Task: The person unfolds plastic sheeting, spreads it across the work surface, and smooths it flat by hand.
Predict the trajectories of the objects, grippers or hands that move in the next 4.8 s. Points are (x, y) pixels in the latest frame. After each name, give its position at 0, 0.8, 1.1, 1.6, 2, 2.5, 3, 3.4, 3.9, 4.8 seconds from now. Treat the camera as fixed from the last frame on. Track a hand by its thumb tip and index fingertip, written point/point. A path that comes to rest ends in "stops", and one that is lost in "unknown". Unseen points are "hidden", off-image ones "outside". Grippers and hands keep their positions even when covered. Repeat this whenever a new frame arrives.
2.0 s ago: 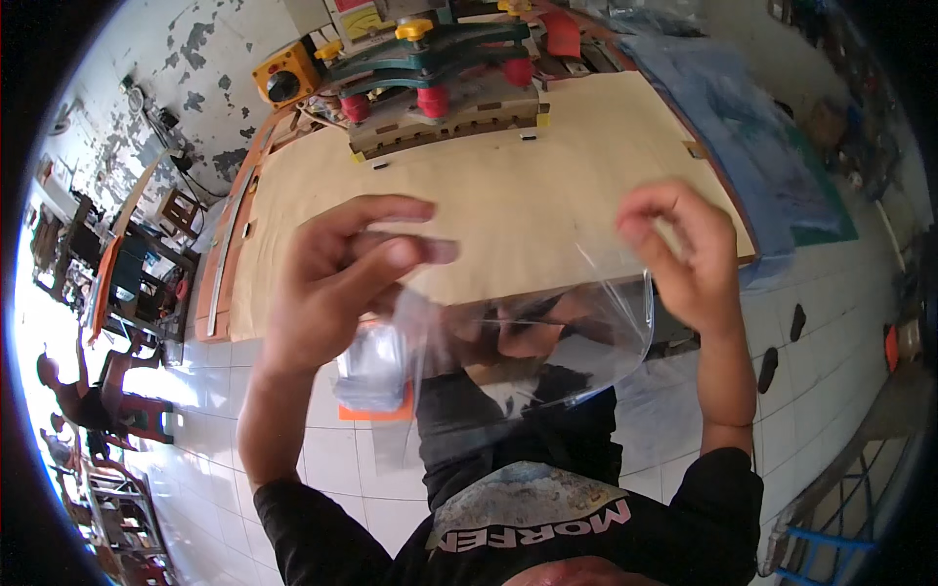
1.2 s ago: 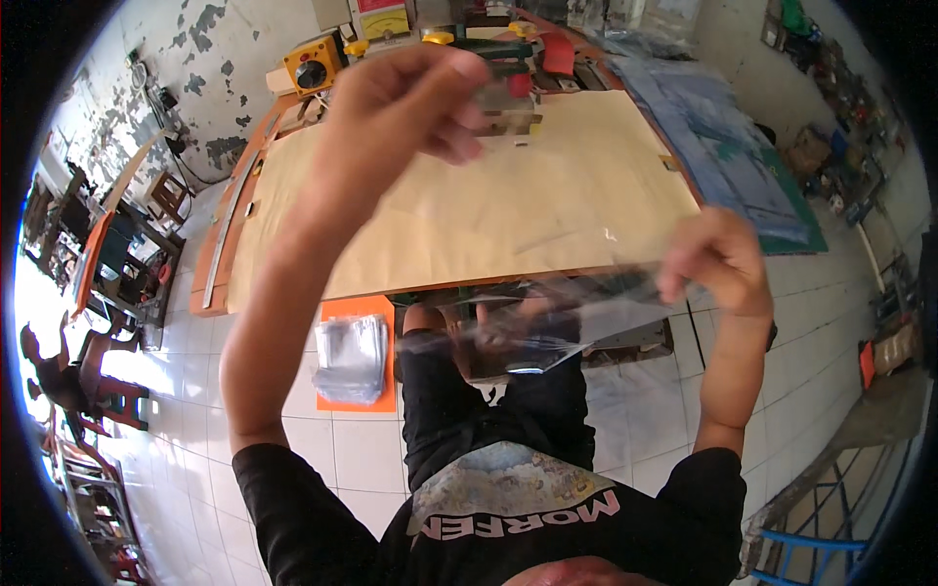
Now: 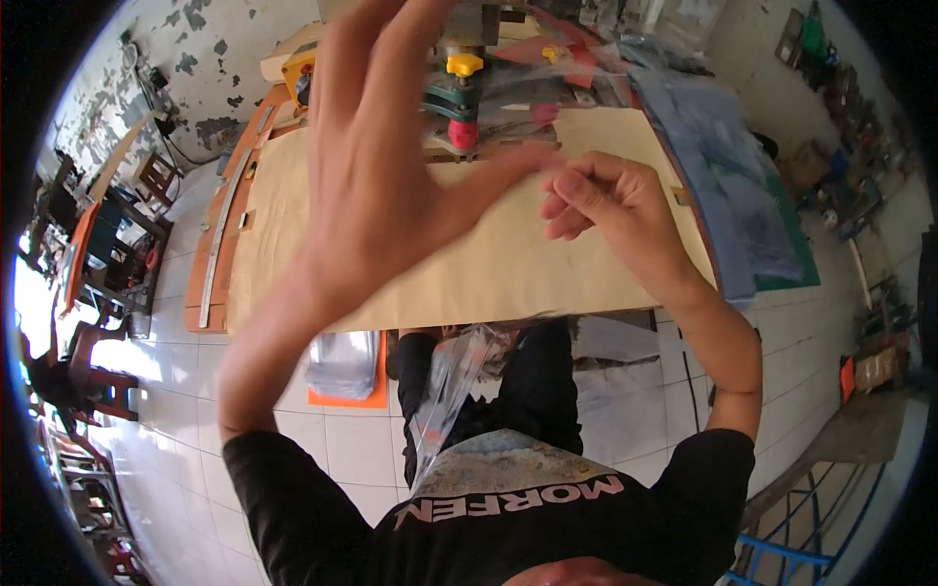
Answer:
large clear plastic sheet: (491, 278) (450, 375) (389, 383) (338, 400) (383, 364) (467, 288) (446, 288) (448, 287) (457, 280) (497, 285)
left hand: (520, 157)/outside (405, 362)/(423, 357) (324, 334)/(356, 334) (187, 289)/(220, 259) (227, 286)/(263, 260) (284, 271)/(299, 241) (259, 251)/(262, 234) (248, 253)/(250, 238) (261, 262)/(261, 247) (526, 275)/(515, 230)
right hand: (557, 181)/(541, 193) (327, 326)/(381, 293) (463, 406)/(426, 308) (440, 357)/(398, 296) (479, 259)/(486, 255) (603, 196)/(611, 202) (553, 212)/(568, 220) (588, 222)/(606, 225) (638, 191)/(655, 203) (553, 202)/(562, 214)

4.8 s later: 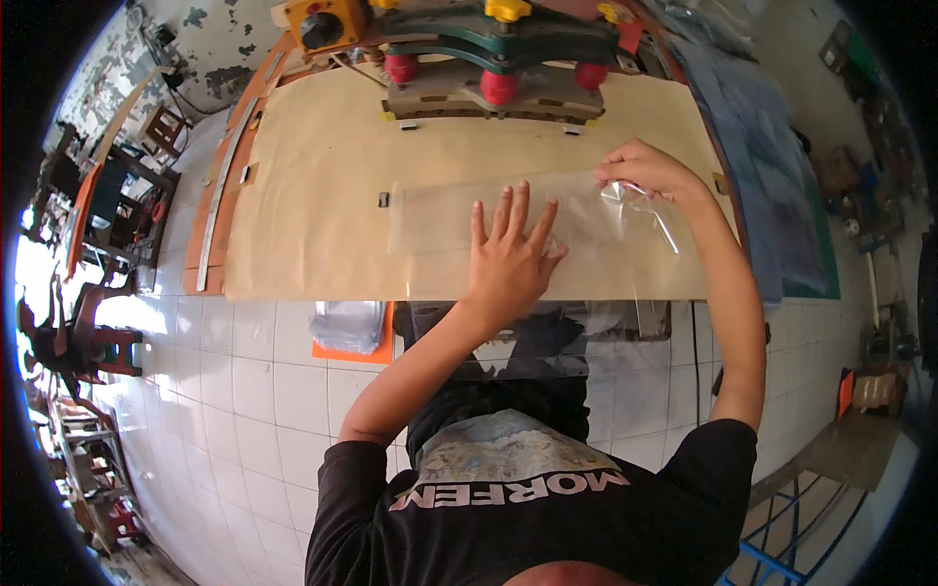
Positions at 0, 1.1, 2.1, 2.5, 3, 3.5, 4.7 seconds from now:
large clear plastic sheet: (528, 256) (568, 260) (523, 242) (543, 247) (533, 244) (541, 244) (523, 237)
left hand: (561, 250)/(556, 200) (588, 253)/(567, 209) (578, 240)/(586, 225) (570, 239)/(577, 227) (568, 233)/(572, 223) (570, 235)/(575, 225) (600, 242)/(579, 217)
right hand: (598, 174)/(606, 188) (691, 202)/(665, 149) (630, 209)/(621, 193) (639, 235)/(663, 191) (612, 235)/(637, 204) (689, 204)/(686, 198) (600, 175)/(605, 187)

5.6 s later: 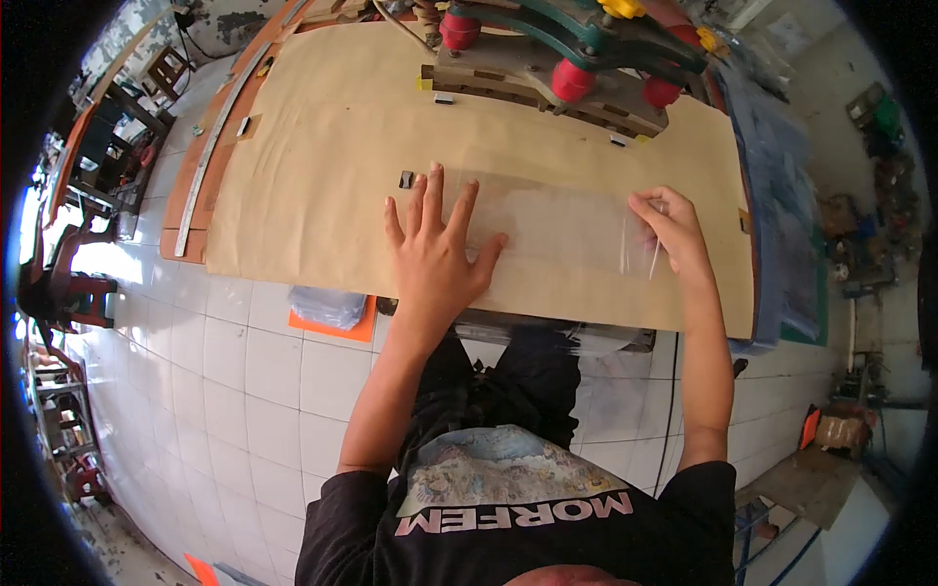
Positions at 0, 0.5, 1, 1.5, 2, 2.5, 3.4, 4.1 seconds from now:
large clear plastic sheet: (542, 249) (532, 239) (534, 248) (565, 267) (848, 265) (776, 140) hidden hidden
left hand: (494, 235)/(469, 186) (506, 248)/(457, 186) (505, 252)/(456, 195) (506, 262)/(451, 180) (631, 340)/(647, 273) (619, 348)/(645, 290) (626, 337)/(657, 279) (628, 332)/(652, 278)
right hand: (631, 197)/(639, 206) (513, 205)/(520, 160) (546, 227)/(548, 181) (608, 251)/(605, 248) (898, 271)/(893, 263) (836, 196)/(834, 193) (786, 327)/(789, 295) (796, 298)/(798, 295)

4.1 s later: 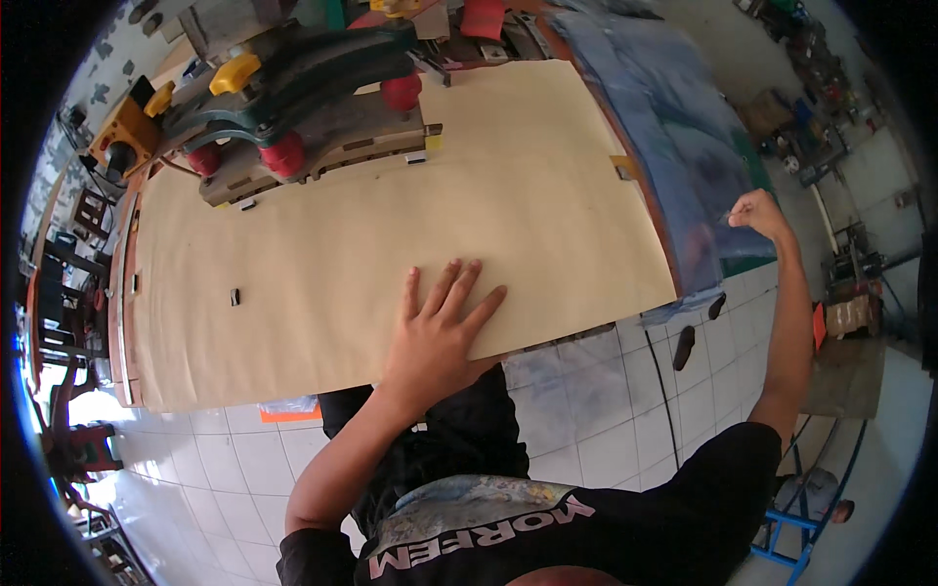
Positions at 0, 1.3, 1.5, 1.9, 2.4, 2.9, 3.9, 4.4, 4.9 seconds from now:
clear plastic sheet: (703, 220) (630, 214) (463, 401) (381, 426) (351, 397) (337, 384) (338, 381) (325, 315) (336, 281)
left hand: (500, 356)/(501, 289) (499, 381)/(476, 298) (435, 432)/(416, 355) (315, 415)/(314, 387) (265, 393)/(252, 367) (273, 411)/(252, 378) (274, 414)/(251, 382) (258, 354)/(234, 312) (283, 363)/(268, 314)
right hand: (732, 220)/(733, 216) (657, 267)/(651, 246) (451, 414)/(443, 404) (460, 403)/(445, 393) (472, 368)/(459, 353) (451, 389)/(462, 348) (453, 388)/(463, 354) (443, 320)/(470, 252) (435, 308)/(462, 244)

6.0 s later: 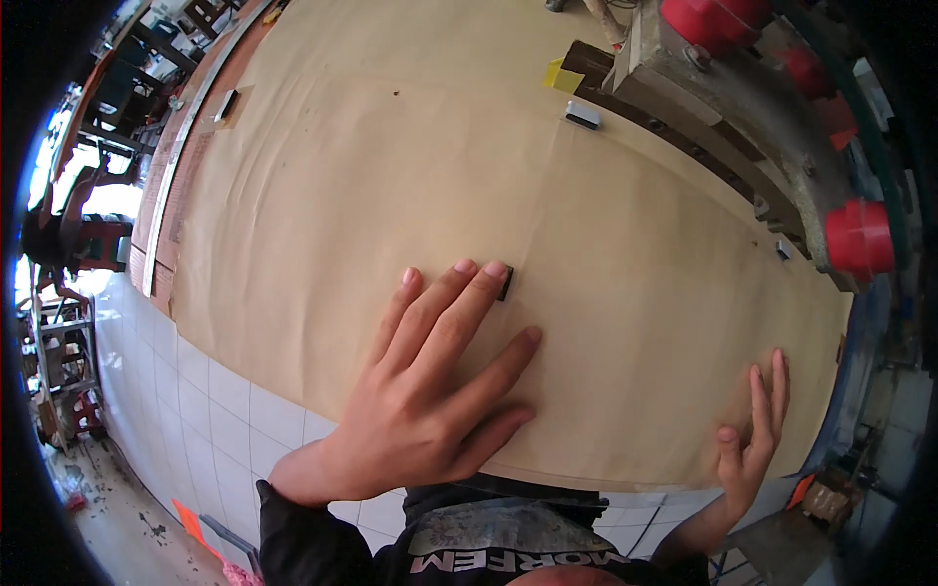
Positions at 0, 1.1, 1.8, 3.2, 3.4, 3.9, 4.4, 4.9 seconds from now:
left hand: (513, 413)/(528, 343) (493, 399)/(490, 328) (483, 400)/(482, 328) (511, 408)/(524, 346) (513, 409)/(523, 346) (514, 411)/(525, 343) (509, 414)/(522, 347) (511, 415)/(517, 345)
right hand: (726, 428)/(757, 366) (707, 429)/(741, 373) (707, 428)/(741, 371) (735, 423)/(761, 366) (733, 424)/(758, 367) unknown

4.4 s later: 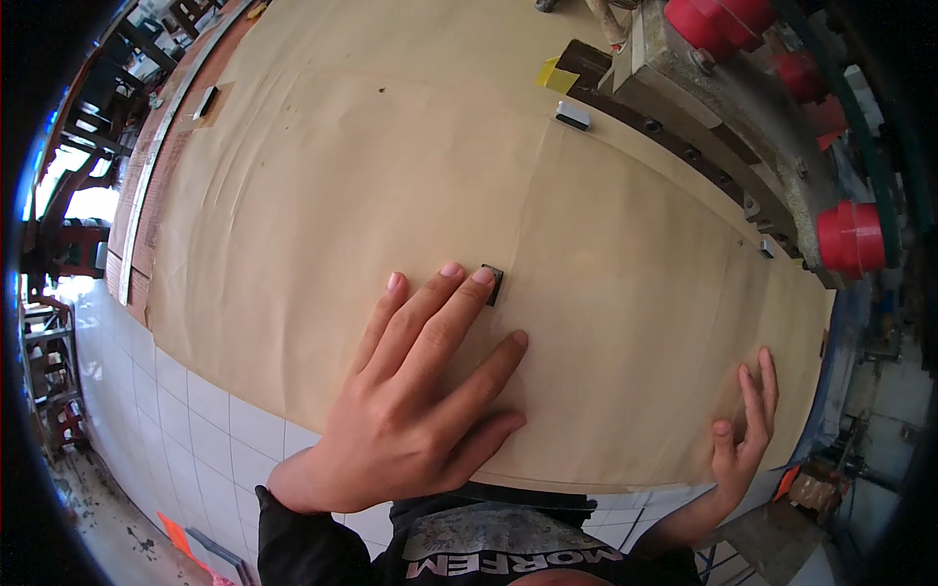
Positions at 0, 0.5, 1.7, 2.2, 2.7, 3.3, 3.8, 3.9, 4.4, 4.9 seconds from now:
clear plastic sheet: (635, 328) (637, 331) (649, 349) (646, 351) (640, 343) (646, 343) (659, 354) (661, 359) (649, 354) (654, 349)
left hand: (504, 422)/(518, 352) (506, 423)/(513, 350) (479, 400)/(475, 333) (495, 401)/(501, 339) (499, 399)/(505, 334) (497, 397)/(512, 336) (510, 394)/(518, 330) (500, 396)/(502, 328) (483, 377)/(484, 314) (475, 368)/(482, 306)
right hand: (724, 427)/(748, 368) (724, 428)/(747, 370) (699, 424)/(733, 374) (706, 421)/(737, 371) (711, 416)/(741, 365) (715, 415)/(741, 366) (733, 425)/(757, 378) (759, 438)/(779, 388) (812, 402)/(826, 391) (823, 401)/(827, 391)

